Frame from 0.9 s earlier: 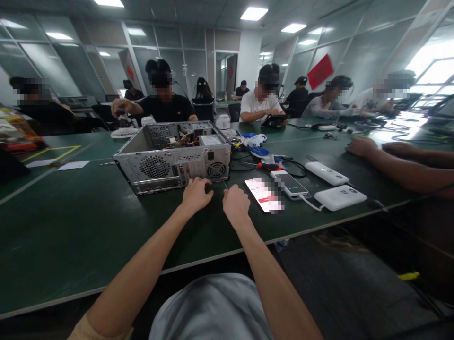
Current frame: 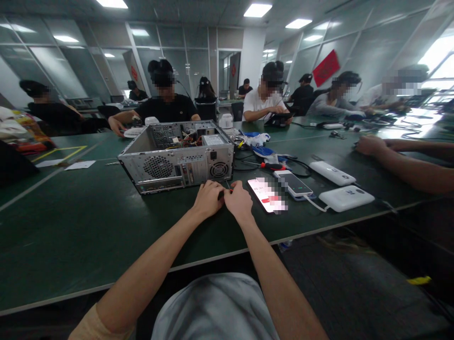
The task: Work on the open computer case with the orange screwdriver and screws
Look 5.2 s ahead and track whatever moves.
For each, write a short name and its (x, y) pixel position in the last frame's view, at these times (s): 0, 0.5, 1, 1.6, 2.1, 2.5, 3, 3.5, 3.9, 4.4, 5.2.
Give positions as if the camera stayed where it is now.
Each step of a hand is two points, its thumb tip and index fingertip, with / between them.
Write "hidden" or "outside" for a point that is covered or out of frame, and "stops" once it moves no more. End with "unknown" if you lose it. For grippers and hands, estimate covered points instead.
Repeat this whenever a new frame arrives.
left hand: (222, 197)/(226, 194) (231, 210)/(229, 197) (235, 211)/(221, 210) (230, 210)/(216, 212) (211, 195)/(210, 191) (210, 195)/(208, 189) (217, 190)/(213, 192) (210, 196)/(206, 195) stops
right hand: (228, 191)/(231, 188) (229, 192)/(234, 184) (230, 193)/(234, 188) (234, 199)/(233, 202) (231, 199)/(233, 201) (232, 201)/(234, 198) (232, 199)/(234, 192) (233, 193)/(232, 190) (233, 195)/(230, 190) (235, 192)/(235, 186) (235, 193)/(235, 187)

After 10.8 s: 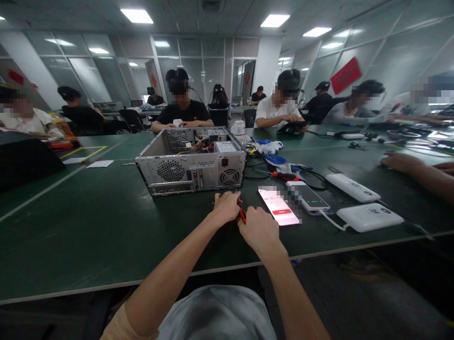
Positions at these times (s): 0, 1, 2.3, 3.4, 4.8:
orange and black screwdriver: (241, 212) (247, 200) (242, 200) (240, 200) (244, 209)
left hand: (234, 203)/(241, 195) (240, 207)/(249, 195) (221, 197)/(225, 198) (232, 203)/(236, 198) (238, 202)/(239, 199)
right hand: (242, 218)/(247, 216) (246, 205)/(246, 202) (242, 205)/(238, 200) (241, 214)/(236, 215) (243, 214)/(241, 210)

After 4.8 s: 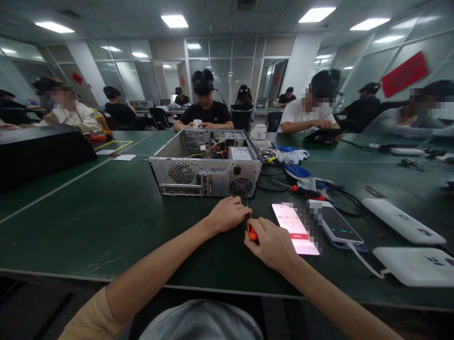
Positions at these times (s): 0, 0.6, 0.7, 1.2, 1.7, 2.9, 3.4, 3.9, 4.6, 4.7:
left hand: (246, 215)/(248, 212) (247, 215)/(249, 211) (247, 215)/(248, 211) (246, 216)/(248, 213) (235, 203)/(236, 196) (246, 216)/(250, 212) (228, 216)/(227, 207) (224, 212)/(226, 208) stops

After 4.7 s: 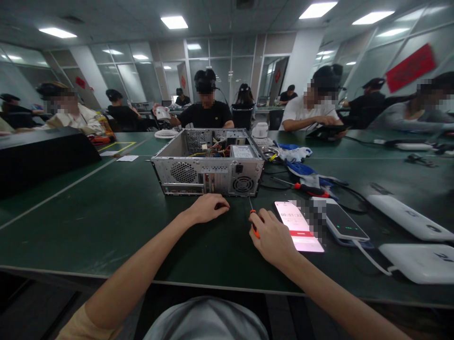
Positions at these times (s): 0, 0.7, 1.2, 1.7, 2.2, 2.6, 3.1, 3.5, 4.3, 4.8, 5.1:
right hand: (254, 227)/(250, 221) (253, 223)/(252, 220) (244, 222)/(250, 220) (252, 225)/(249, 220) (250, 220)/(249, 219) (253, 225)/(249, 220) (250, 219)/(249, 207) (251, 221)/(249, 209) (251, 223)/(250, 220) (254, 226)/(250, 224) (246, 224)/(248, 221)

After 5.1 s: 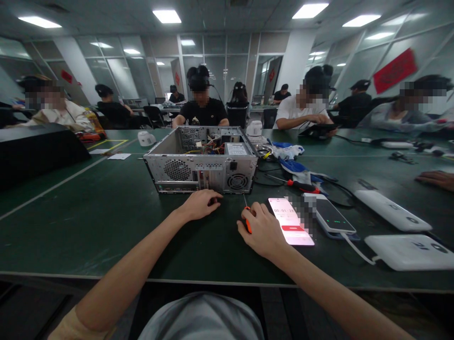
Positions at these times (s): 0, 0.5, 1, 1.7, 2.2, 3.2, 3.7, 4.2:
right hand: (240, 220)/(243, 217) (247, 219)/(243, 211) (251, 221)/(244, 218) (247, 219)/(240, 214) (250, 222)/(243, 221) (246, 217)/(244, 212) (245, 221)/(243, 216) (239, 219)/(242, 217)

